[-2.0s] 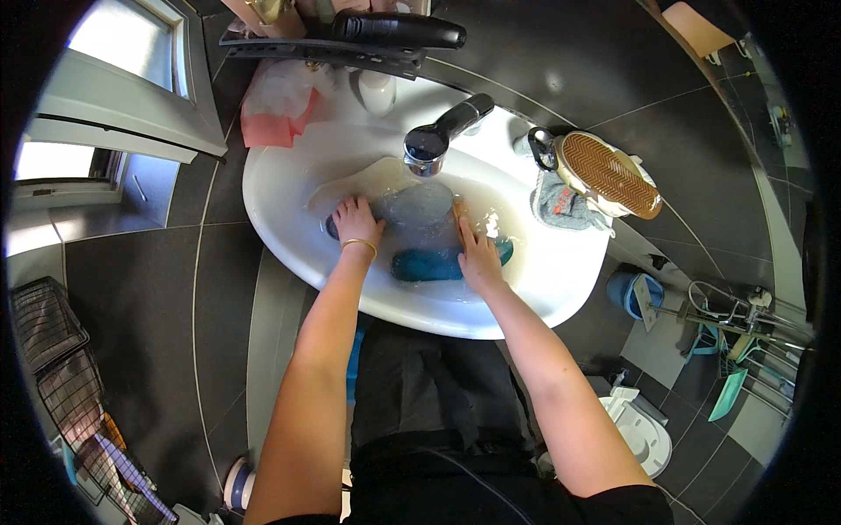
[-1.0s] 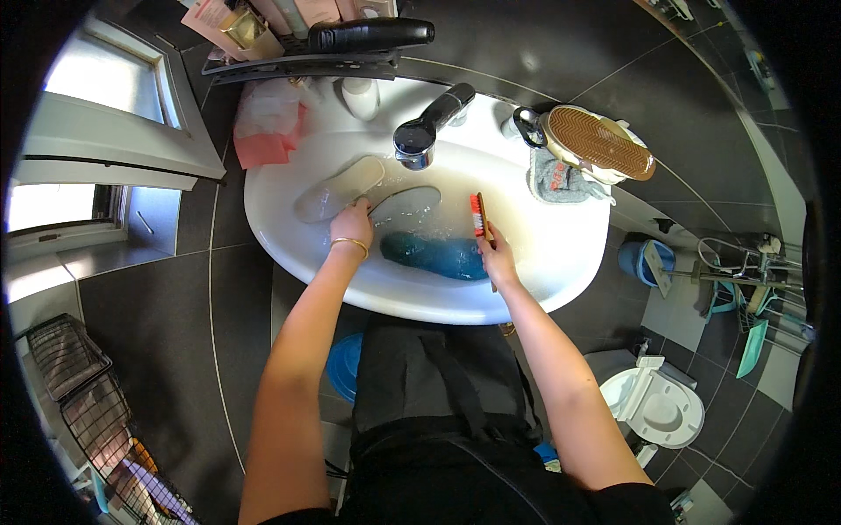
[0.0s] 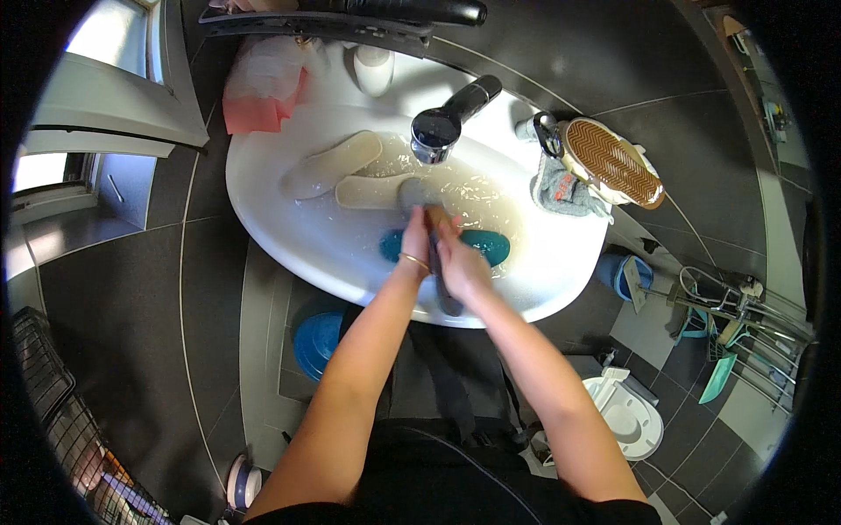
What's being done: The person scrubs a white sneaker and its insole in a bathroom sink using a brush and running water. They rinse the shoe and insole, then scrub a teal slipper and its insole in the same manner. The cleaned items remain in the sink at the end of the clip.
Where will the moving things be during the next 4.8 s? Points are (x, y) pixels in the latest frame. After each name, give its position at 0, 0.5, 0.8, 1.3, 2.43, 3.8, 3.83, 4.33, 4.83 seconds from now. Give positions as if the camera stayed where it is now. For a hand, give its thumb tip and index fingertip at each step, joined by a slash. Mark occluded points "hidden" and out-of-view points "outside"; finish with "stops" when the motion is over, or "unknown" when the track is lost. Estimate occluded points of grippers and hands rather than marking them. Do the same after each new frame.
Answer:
wooden scrub brush with red bristles: (440, 230) (437, 221) (438, 215) (444, 205) (452, 224) (410, 241) (410, 239) (452, 231) (415, 236)
grey and dark teal insole: (432, 247) (431, 238) (434, 234) (439, 237) (443, 251) (444, 207) (443, 205) (441, 218) (421, 226)
left hand: (418, 205)/(446, 208) (426, 200)/(455, 204) (416, 198)/(444, 198) (417, 197)/(439, 195) (415, 221)/(423, 226) (398, 214)/(411, 217) (397, 214)/(411, 216) (415, 230)/(429, 226) (403, 208)/(437, 213)
right hand: (441, 242)/(444, 222) (448, 238)/(453, 217) (440, 239)/(443, 216) (444, 225)/(449, 203) (452, 232)/(461, 216) (420, 249)/(426, 227) (419, 250)/(426, 228) (449, 233)/(457, 215) (422, 255)/(430, 230)

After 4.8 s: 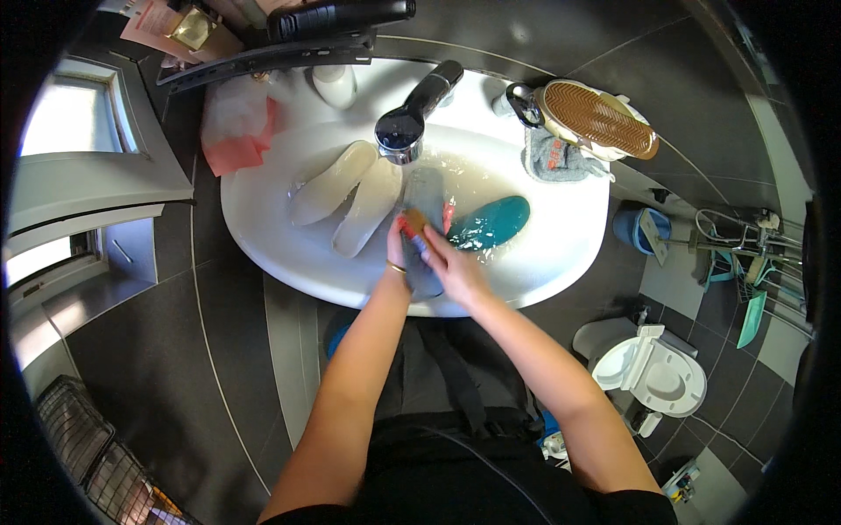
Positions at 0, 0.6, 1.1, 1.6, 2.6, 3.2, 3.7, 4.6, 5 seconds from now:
wooden scrub brush with red bristles: (420, 234) (420, 228) (422, 202) (426, 208) (444, 234) (452, 207) (429, 214) (457, 202) (474, 197)
grey and dark teal insole: (424, 223) (422, 248) (426, 235) (434, 248) (416, 215) (430, 227) (416, 202) (408, 191) (432, 212)
left hand: (403, 209)/(438, 207) (409, 203)/(439, 204) (400, 195)/(431, 198) (407, 194)/(434, 194) (394, 185)/(401, 178) (417, 214)/(433, 211) (413, 205)/(431, 206) (409, 203)/(423, 200) (424, 214)/(430, 204)
right hand: (430, 251)/(434, 225) (429, 239)/(434, 222) (424, 224)/(430, 204) (431, 219)/(435, 203) (449, 237)/(450, 226) (443, 215)/(449, 194) (434, 233)/(439, 214) (450, 229)/(450, 210) (465, 215)/(467, 191)

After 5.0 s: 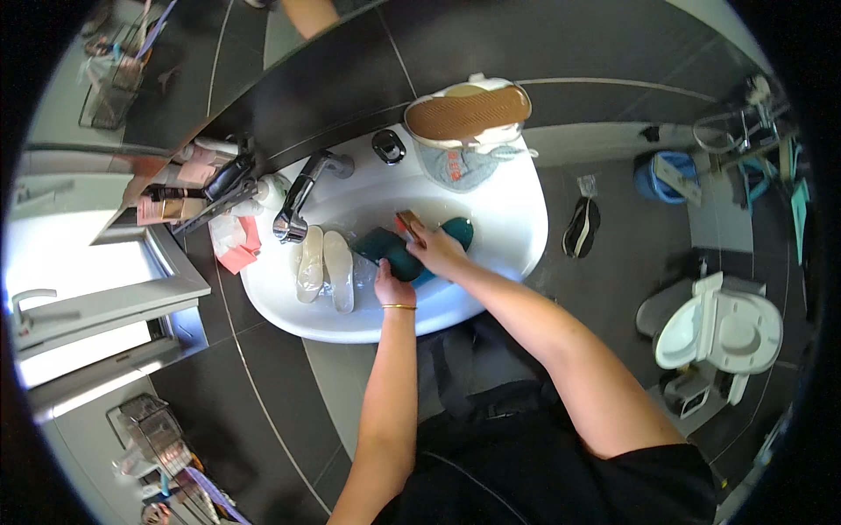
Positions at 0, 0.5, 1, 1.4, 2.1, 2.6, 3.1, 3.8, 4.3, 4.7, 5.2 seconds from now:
wooden scrub brush with red bristles: (414, 230) (426, 235) (406, 256) (398, 246) (409, 223) (434, 223) (401, 218) (383, 252) (384, 266) (384, 267) (387, 248)
grey and dark teal insole: (389, 253) (391, 258) (389, 238) (378, 233) (378, 230) (395, 236) (393, 251) (387, 255) (391, 253) (391, 252) (393, 260)
left hand: (381, 257)/(387, 247) (393, 264)/(389, 258) (398, 250)/(406, 251) (390, 249)/(402, 241) (396, 256)/(404, 247) (411, 242)/(398, 243) (406, 267)/(393, 270) (383, 259)/(385, 248) stops
right hand: (406, 248)/(410, 226) (425, 254)/(427, 214) (421, 264)/(412, 242) (410, 260)/(404, 241) (411, 232)/(408, 216) (437, 232)/(438, 221) (392, 237)/(401, 229) (389, 257)/(389, 240) (393, 276)/(396, 260) (392, 273)/(393, 253) (393, 260)/(399, 243)

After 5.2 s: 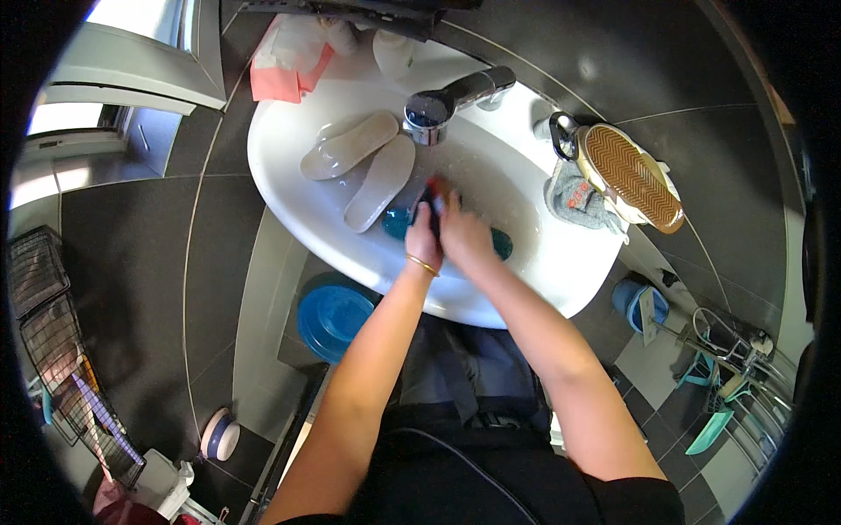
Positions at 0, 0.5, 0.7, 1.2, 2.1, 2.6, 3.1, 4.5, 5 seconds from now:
wooden scrub brush with red bristles: (442, 199) (434, 211) (453, 216) (402, 244) (438, 208) (475, 233) (531, 302) (490, 267) (468, 276)
grey and dark teal insole: (430, 211) (440, 206) (429, 219) (404, 212) (429, 218) (445, 243) (451, 227) (428, 209) (432, 194)
left hand: (417, 202)/(430, 199) (415, 209)/(431, 207) (409, 213)/(422, 207) (396, 207)/(417, 209) (425, 207)/(424, 208) (447, 225)/(440, 220) (428, 234)/(437, 233) (431, 205)/(430, 205) (429, 192)/(435, 216)
right hand: (441, 218)/(454, 202) (445, 217)/(456, 200) (451, 211)/(453, 196) (422, 245)/(422, 221) (450, 208)/(456, 188) (456, 226)/(461, 191) (468, 228)/(473, 225) (472, 213)/(477, 202) (440, 236)/(451, 215)

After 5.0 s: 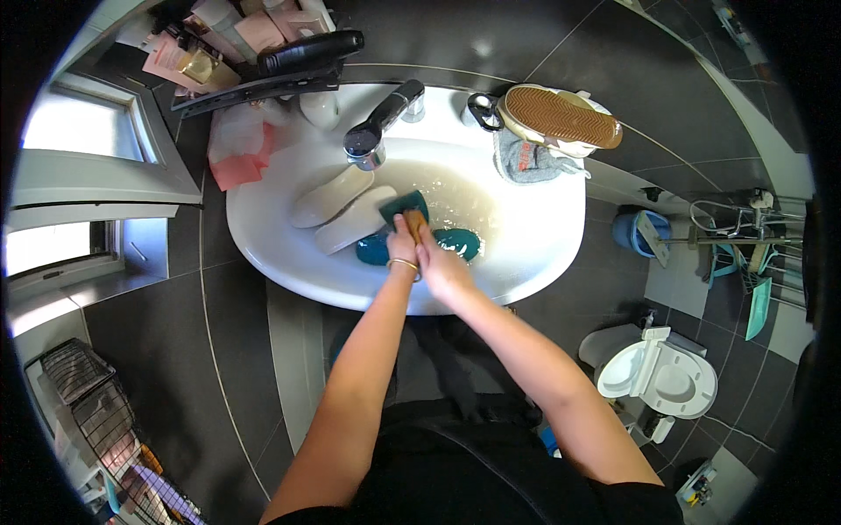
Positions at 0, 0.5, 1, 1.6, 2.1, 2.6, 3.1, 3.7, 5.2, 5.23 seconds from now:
wooden scrub brush with red bristles: (419, 228) (468, 201) (458, 202) (458, 202) (458, 202) (458, 202) (458, 202) (455, 184) (505, 214) (508, 219)
grey and dark teal insole: (405, 211) (420, 225) (416, 221) (415, 217) (420, 209) (420, 222) (408, 230) (395, 243) (419, 197) (420, 191)
left hand: (401, 210)/(416, 230) (419, 220)/(406, 224) (407, 230)/(408, 221) (409, 200)/(405, 201) (438, 204)/(431, 196) (420, 189)/(420, 207) (409, 224)/(398, 214) (378, 233)/(381, 231) (402, 196)/(416, 189) (400, 194)/(414, 188)
right hand: (424, 242)/(427, 221) (478, 233)/(478, 208) (424, 218)/(430, 196) (418, 246)/(432, 197) (412, 238)/(414, 219) (414, 241)/(426, 237) (415, 255)/(425, 209) (439, 216)/(442, 190) (437, 210)/(440, 196) (436, 216)/(439, 200)

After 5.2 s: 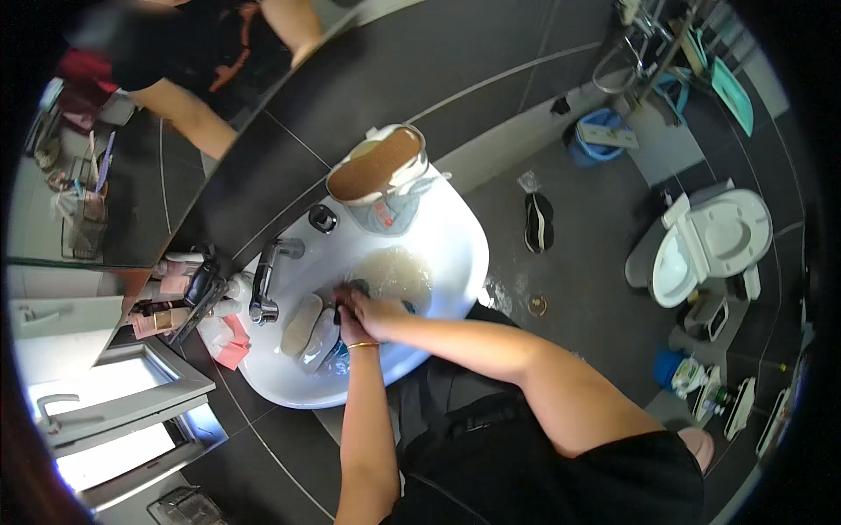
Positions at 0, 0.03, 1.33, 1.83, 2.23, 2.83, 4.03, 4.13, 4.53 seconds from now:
wooden scrub brush with red bristles: (346, 295) (347, 299) (364, 315) (375, 273) (359, 281) stops
grey and dark teal insole: (355, 291) (352, 287) (378, 294) (369, 307) (374, 298) (373, 290) (294, 220) (282, 211) (289, 227)
left hand: (340, 301)/(350, 287) (339, 301)/(348, 287) (371, 313)/(384, 307) (355, 311)/(356, 316) (359, 292)/(353, 293) (372, 294)/(350, 288) (344, 301)/(336, 290) (353, 308)/(347, 298) (373, 344)/(360, 332)
right hand: (359, 298)/(360, 284) (360, 303)/(361, 288) (387, 323)/(379, 307) (405, 273)/(390, 256) (365, 269)/(362, 280) (358, 283)/(361, 286) (292, 229)/(295, 197) (286, 224)/(283, 186) (315, 234)/(290, 217)

